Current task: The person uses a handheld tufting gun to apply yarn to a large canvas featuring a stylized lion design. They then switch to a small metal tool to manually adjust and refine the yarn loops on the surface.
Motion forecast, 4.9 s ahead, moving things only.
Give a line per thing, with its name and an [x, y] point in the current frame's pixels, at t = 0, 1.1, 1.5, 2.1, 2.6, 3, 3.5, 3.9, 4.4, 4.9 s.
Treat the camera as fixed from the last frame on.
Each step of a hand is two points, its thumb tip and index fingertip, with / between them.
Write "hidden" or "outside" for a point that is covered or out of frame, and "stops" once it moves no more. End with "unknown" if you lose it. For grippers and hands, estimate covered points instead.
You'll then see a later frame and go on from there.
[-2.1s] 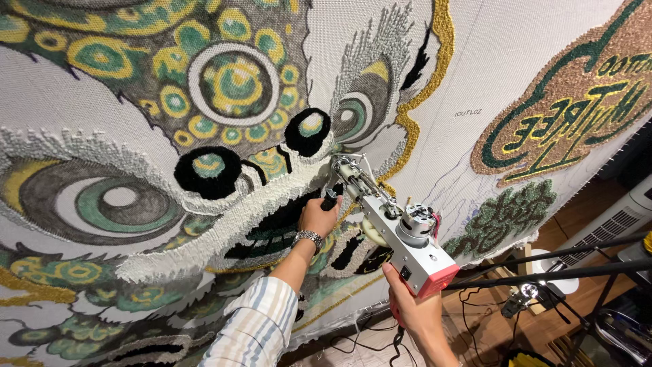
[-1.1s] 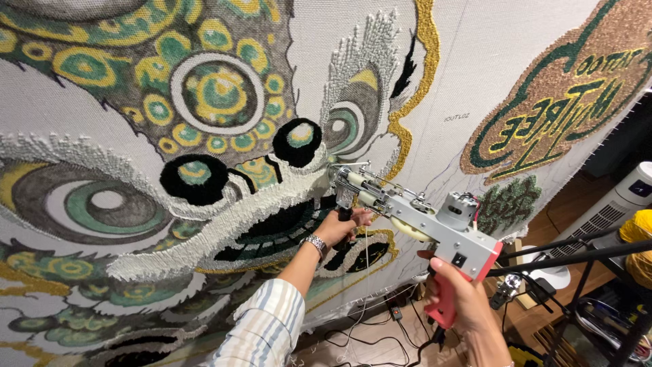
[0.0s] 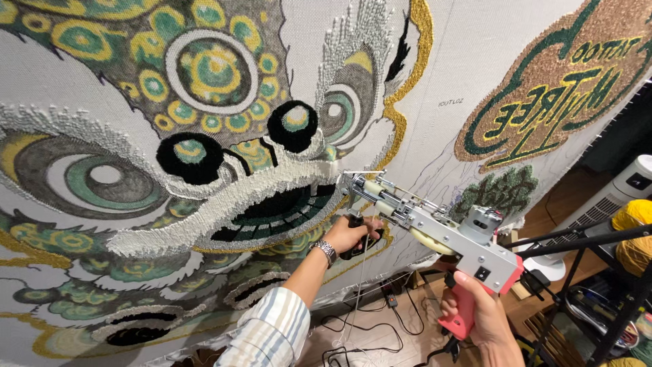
grey and pink tufting gun: [448, 239] [421, 228] [395, 221] [381, 224] [387, 219] [388, 217] [395, 223] [434, 222] [461, 236] [439, 240]
white yarn strand: [362, 270] [348, 263] [331, 253] [347, 253] [362, 253] [362, 246] [375, 247] [353, 259] [378, 264] [362, 277]
left hand: [370, 226]/[380, 226] [357, 227]/[359, 229] [348, 207]/[347, 210] [334, 196]/[324, 211] [336, 187]/[333, 198] [337, 186]/[327, 203] [345, 191]/[341, 197] [371, 204]/[370, 204] [388, 216]/[383, 219] [372, 229]/[374, 231]
right hand: [460, 276]/[457, 280] [423, 259]/[413, 261] [386, 249]/[392, 253] [368, 255]/[372, 268] [372, 249]/[377, 258] [372, 247]/[377, 256] [381, 252]/[385, 260] [433, 256]/[430, 261] [465, 276]/[446, 265] [442, 275]/[437, 278]

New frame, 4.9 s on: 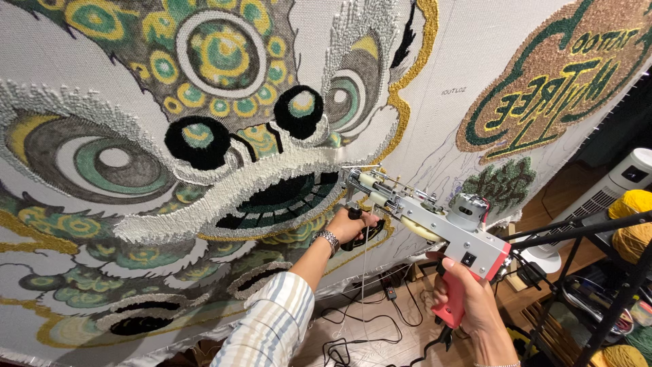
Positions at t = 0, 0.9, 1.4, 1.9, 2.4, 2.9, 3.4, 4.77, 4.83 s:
grey and pink tufting gun: [442, 227] [422, 216] [388, 212] [392, 211] [392, 202] [412, 204] [465, 217] [457, 212] [439, 209]
white yarn strand: [365, 265] [360, 255] [351, 246] [376, 231] [364, 238] [350, 245] [374, 250] [413, 245] [404, 230]
left hand: [374, 218]/[376, 220] [364, 206]/[362, 210] [344, 189]/[342, 193] [346, 182]/[344, 184] [345, 177]/[339, 184] [360, 187]/[355, 183] [390, 198]/[385, 202] [382, 191]/[379, 189] [370, 189]/[367, 186]
right hand: [446, 262]/[441, 265] [421, 245]/[422, 247] [378, 242]/[382, 252] [380, 239]/[385, 251] [380, 233]/[385, 241] [406, 238]/[411, 235] [473, 258]/[452, 248] [436, 297]/[444, 294] [472, 309]/[480, 304]

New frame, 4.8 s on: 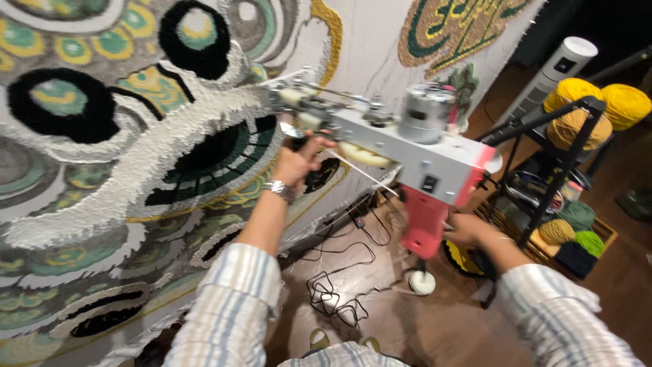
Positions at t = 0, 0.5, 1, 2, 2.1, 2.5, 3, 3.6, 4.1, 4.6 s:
grey and pink tufting gun: [397, 146] [366, 158] [353, 168] [410, 128] [413, 134] [416, 146] [398, 155] [393, 155] [398, 156] [391, 155]
white yarn strand: [365, 174] [490, 88] hidden hidden hidden [329, 210] [323, 210] [316, 210] stops
left hand: [320, 137]/[316, 134] [307, 146]/[305, 153] [293, 154]/[291, 151] [323, 146]/[330, 139] [327, 148]/[333, 142] [334, 144]/[336, 149] [326, 156]/[330, 159] [321, 160]/[327, 154] [325, 155]/[328, 156] [320, 160]/[323, 157]
right hand: [440, 237]/[446, 231] [531, 55]/[518, 50] unknown

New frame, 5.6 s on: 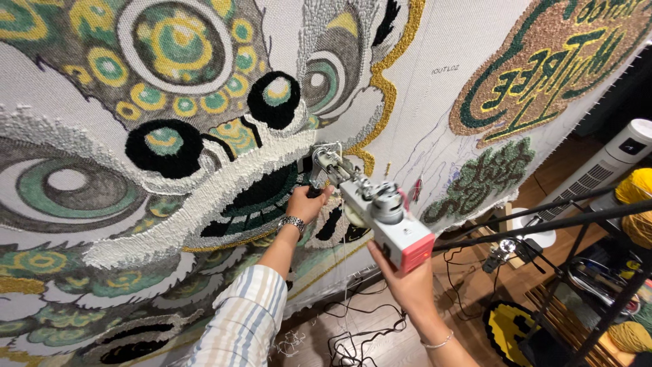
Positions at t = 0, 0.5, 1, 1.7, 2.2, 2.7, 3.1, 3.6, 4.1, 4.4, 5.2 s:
grey and pink tufting gun: [375, 215] [377, 218] [378, 217] [382, 212] [385, 206] [390, 205] [416, 200] [430, 196] [448, 204] [485, 218] [440, 219]
white yarn strand: [344, 260] [337, 256] [347, 275] [345, 270] [341, 261] [340, 262] [353, 242] [355, 249] [365, 256] [378, 264] [348, 265]
left hand: [333, 189]/[323, 199] [323, 185]/[308, 197] [326, 181]/[308, 197] [326, 177]/[309, 192] [327, 172]/[308, 192] [329, 170]/[316, 188] [354, 184]/[347, 175] [364, 185]/[357, 175] [377, 194]/[376, 195] [393, 204]/[392, 206] [361, 219]/[363, 221]
right hand: [372, 245]/[387, 231] [367, 247]/[372, 264] [368, 247]/[372, 266] [370, 243]/[374, 260] [373, 239]/[377, 256] [376, 240]/[380, 249] [412, 239]/[413, 243] [438, 238]/[422, 231] [462, 252]/[444, 244] [495, 264]/[479, 256] [452, 262]/[444, 267]

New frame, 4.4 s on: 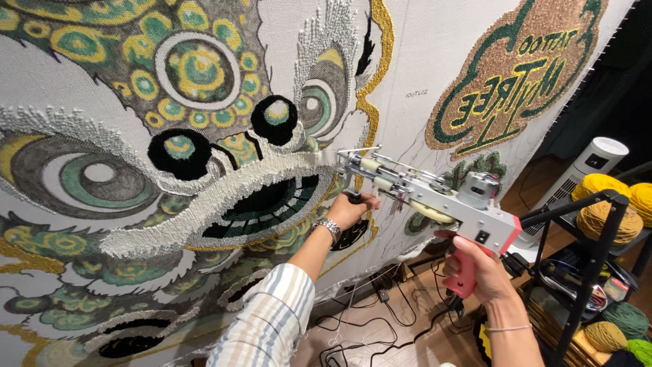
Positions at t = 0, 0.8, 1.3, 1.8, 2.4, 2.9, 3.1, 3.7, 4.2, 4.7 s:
grey and pink tufting gun: [450, 207] [416, 213] [409, 210] [401, 205] [369, 207] [373, 207] [373, 206] [376, 201] [389, 206] [433, 207]
white yarn strand: [365, 255] [340, 261] [338, 260] [342, 253] [330, 245] [344, 226] [352, 230] [359, 232] [371, 236] [375, 244]
left hand: [376, 201]/[376, 205] [351, 219]/[353, 221] [348, 217]/[348, 218] [344, 208]/[345, 211] [327, 194]/[318, 203] [324, 188]/[317, 197] [325, 188]/[317, 196] [325, 183]/[316, 191] [337, 190]/[334, 190] [371, 198]/[365, 199]
right hand: [457, 241]/[447, 238] [423, 243]/[419, 251] [413, 235]/[406, 240] [401, 229]/[391, 233] [362, 231]/[366, 241] [361, 229]/[365, 238] [362, 229]/[366, 238] [365, 224]/[367, 233] [378, 229]/[380, 233] [436, 236]/[422, 233]

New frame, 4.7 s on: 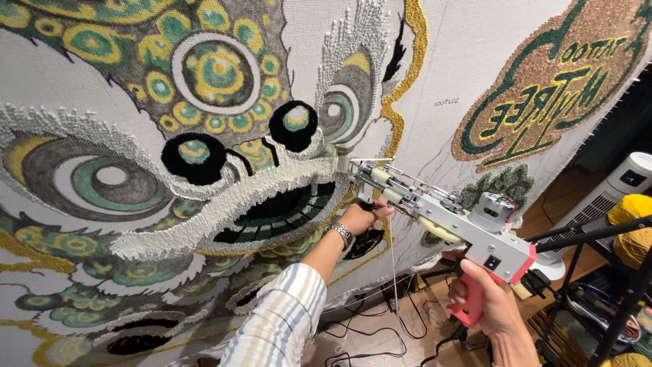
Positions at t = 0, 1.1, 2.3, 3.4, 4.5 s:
grey and pink tufting gun: [461, 227] [438, 229] [396, 222] [400, 213] [464, 226]
white yarn strand: [392, 260] [370, 273] [378, 246] hidden [384, 261]
left hand: [391, 211]/[384, 210] [374, 224]/[372, 229] [345, 199]/[332, 213] [347, 186]/[337, 200] [391, 207]/[390, 212]
right hand: [465, 263]/[448, 257] [439, 261]/[427, 263] [385, 250]/[389, 261] [389, 244]/[393, 253] [471, 263]/[455, 258]

